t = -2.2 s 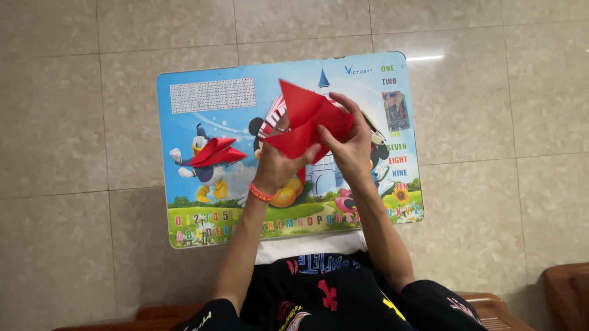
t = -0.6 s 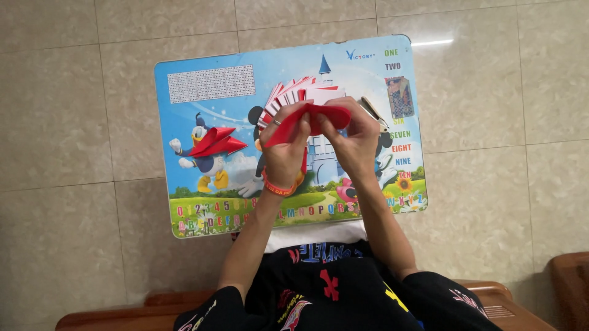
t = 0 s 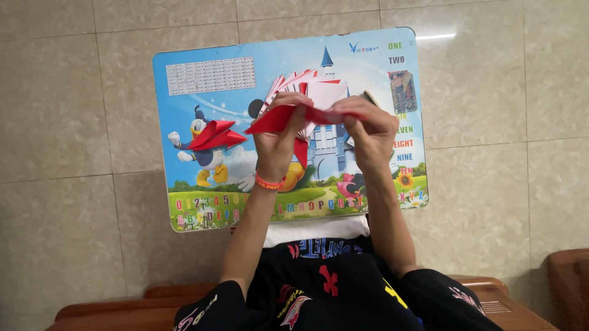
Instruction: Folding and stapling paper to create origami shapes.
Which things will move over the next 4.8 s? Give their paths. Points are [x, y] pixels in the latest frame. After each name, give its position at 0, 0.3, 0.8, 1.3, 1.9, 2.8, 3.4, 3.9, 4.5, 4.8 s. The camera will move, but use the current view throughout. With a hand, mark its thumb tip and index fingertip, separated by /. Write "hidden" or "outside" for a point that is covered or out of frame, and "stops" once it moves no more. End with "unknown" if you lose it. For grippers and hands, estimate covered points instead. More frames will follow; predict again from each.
red and white folded paper sheet: [304, 116] [312, 109] [311, 97] [314, 112] [319, 121] [335, 142] [343, 142] [349, 118] [320, 100] [319, 102]
left hand: [304, 110]/[305, 102] [306, 109]/[307, 97] [299, 104]/[283, 81] [300, 112]/[308, 87] [307, 123]/[323, 100] [343, 178]/[339, 128] [336, 152]/[342, 121] [351, 140]/[341, 92] [311, 114]/[306, 100] [311, 130]/[317, 121]
right hand: [340, 117]/[333, 112] [355, 99]/[341, 106] [347, 123]/[337, 122] [331, 128]/[327, 124] [335, 128]/[332, 122] [348, 118]/[342, 119] [354, 123]/[343, 122] [370, 109]/[349, 106] [364, 119]/[344, 111] [338, 134]/[337, 127]

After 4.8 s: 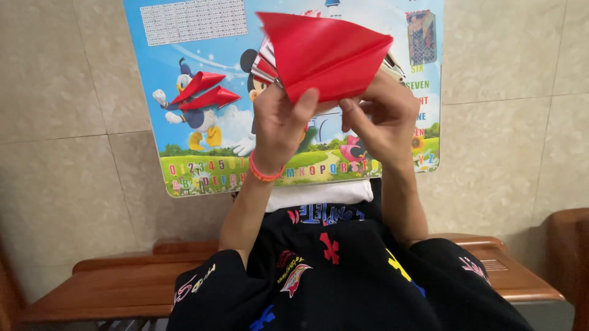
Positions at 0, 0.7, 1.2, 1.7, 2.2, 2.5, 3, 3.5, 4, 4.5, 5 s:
red and white folded paper sheet: [324, 57] [342, 91] [343, 91] [342, 101] [330, 93] [334, 80] [327, 70] [338, 78] stops
left hand: [314, 92]/[321, 81] [327, 108]/[337, 75] [334, 111]/[331, 66] [323, 104]/[330, 75] [316, 96]/[322, 78] [299, 101]/[302, 53] [317, 95]/[302, 63] [310, 94]/[307, 60] [314, 87]/[312, 58] [314, 95]/[313, 58] [315, 86]/[324, 56]
right hand: [345, 97]/[345, 88] [358, 88]/[354, 87] [357, 87]/[355, 88] [354, 89]/[352, 71] [358, 87]/[356, 59] [370, 81]/[359, 63] [362, 82]/[354, 62] [344, 103]/[357, 62] [356, 86]/[362, 59] [359, 89]/[354, 73] [354, 83]/[360, 74]

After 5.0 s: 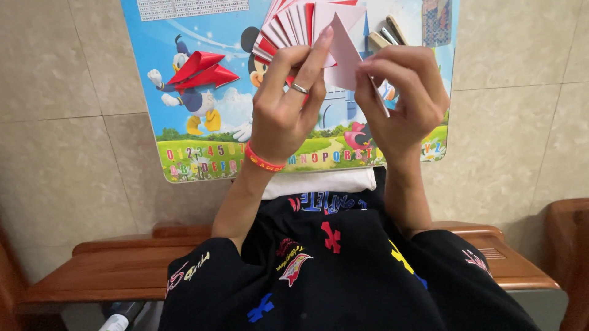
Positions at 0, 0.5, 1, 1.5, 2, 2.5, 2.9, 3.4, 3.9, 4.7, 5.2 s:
red and white folded paper sheet: [344, 57] [329, 46] [324, 67] [322, 64] [329, 76] [322, 64] [331, 64] [335, 64] [361, 47] [342, 45] [341, 53]
red paper triangle: hidden hidden hidden hidden hidden hidden [293, 85] [293, 85] [301, 91] [272, 73] [271, 66]
fanned stack of folded papers: [296, 24] [296, 24] [296, 24] [296, 24] [296, 24] [296, 24] [296, 24] [296, 24] [296, 24] [279, 46] [269, 47]
left hand: [317, 69]/[328, 35] [301, 64]/[291, 29] [307, 73]/[310, 67] [309, 76]/[314, 74] [315, 79]/[318, 53] [315, 95]/[302, 55] [212, 80]/[200, 60] [242, 89]/[224, 75] [314, 99]/[296, 79] [277, 99]/[269, 76] [279, 87]/[275, 81]
right hand: [360, 66]/[368, 57] [357, 72]/[374, 47] [332, 98]/[344, 61] [338, 81]/[340, 66] [343, 77]/[340, 68] [353, 70]/[344, 60] [357, 70]/[350, 62] [363, 68]/[354, 64] [383, 56]/[397, 36] [331, 67]/[327, 51] [292, 88]/[285, 54]

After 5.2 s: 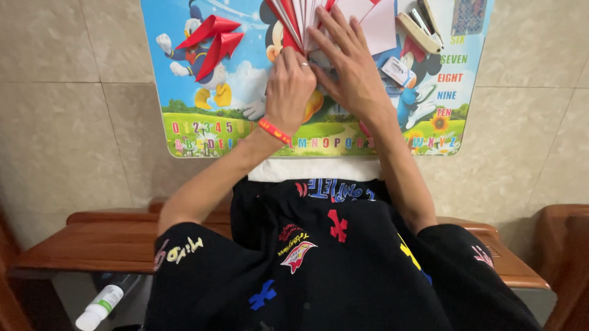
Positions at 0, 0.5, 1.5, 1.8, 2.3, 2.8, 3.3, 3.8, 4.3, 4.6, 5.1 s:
red paper triangle: [292, 41] [292, 41] [347, 67] [346, 71] [346, 66] [350, 70] [354, 69] [370, 72] [372, 77] [374, 74] [384, 73]
fanned stack of folded papers: [302, 17] [304, 17] [325, 24] stops
left hand: [296, 66]/[292, 58] [299, 74]/[297, 71] [319, 78]/[316, 70] [329, 69]/[323, 52] [324, 64]/[324, 37] [337, 70]/[341, 54] [335, 72]/[334, 62] [349, 93]/[351, 83] [344, 85]/[347, 74] [344, 87]/[349, 77] [346, 91]/[351, 80]
right hand: [312, 68]/[310, 29] [321, 61]/[323, 15] [360, 61]/[341, 71] [354, 66]/[342, 68] [362, 66]/[360, 41] [345, 73]/[347, 73] [361, 77]/[358, 65] [371, 80]/[366, 78] [364, 87]/[362, 83] [365, 89]/[360, 81] [371, 107]/[367, 87]

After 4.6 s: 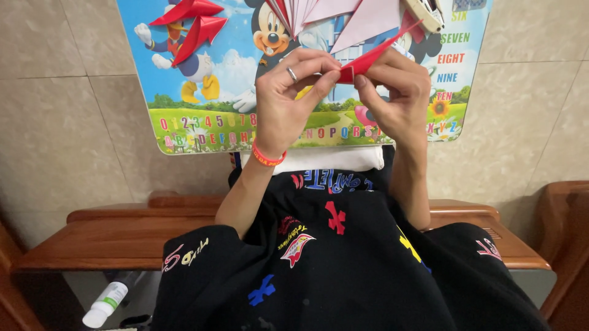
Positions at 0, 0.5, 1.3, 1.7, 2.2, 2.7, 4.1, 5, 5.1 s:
red paper triangle: [364, 63] [374, 60] [369, 55] [370, 56] [370, 61] [371, 58] [348, 50] [379, 50] [382, 54]
cream stapler: [425, 13] [425, 13] [425, 13] [425, 13] [425, 13] [425, 13] hidden [378, 85] [378, 85]
left hand: [334, 76]/[338, 65] [336, 80]/[341, 68] [340, 75]/[343, 58] [338, 72]/[344, 56] [337, 70]/[343, 63] [339, 63]/[344, 58] [323, 60]/[326, 46] [341, 69]/[342, 52] [340, 72]/[341, 58]
right hand: [357, 76]/[351, 68] [363, 96]/[359, 75] [371, 64]/[371, 69] [368, 66]/[365, 66] [366, 69]/[366, 73] [366, 71]/[367, 71] unknown

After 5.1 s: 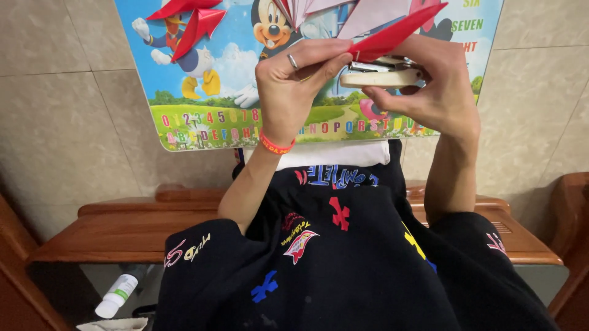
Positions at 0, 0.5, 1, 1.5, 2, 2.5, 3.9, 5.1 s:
red and white folded paper sheet: [374, 14] [374, 14] [374, 14] [374, 14] [374, 14] [374, 14] outside [385, 12]
red paper triangle: [387, 39] [390, 46] [392, 56] [379, 54] [342, 47] [270, 47] [258, 3] [258, 3]
cream stapler: [381, 73] [386, 76] [381, 85] [368, 77] [361, 80] [433, 22] outside outside
left hand: [343, 60]/[343, 44] [347, 74]/[345, 34] [347, 85]/[355, 77] [339, 67]/[351, 59] [318, 52]/[327, 31] [267, 50]/[263, 33] [389, 39]/outside [370, 17]/outside
right hand: [368, 89]/[373, 51] [369, 89]/[375, 55] [359, 97]/[373, 64] [353, 87]/[360, 60] [350, 91]/[351, 65] [414, 33]/[432, 7] outside [387, 8]/outside

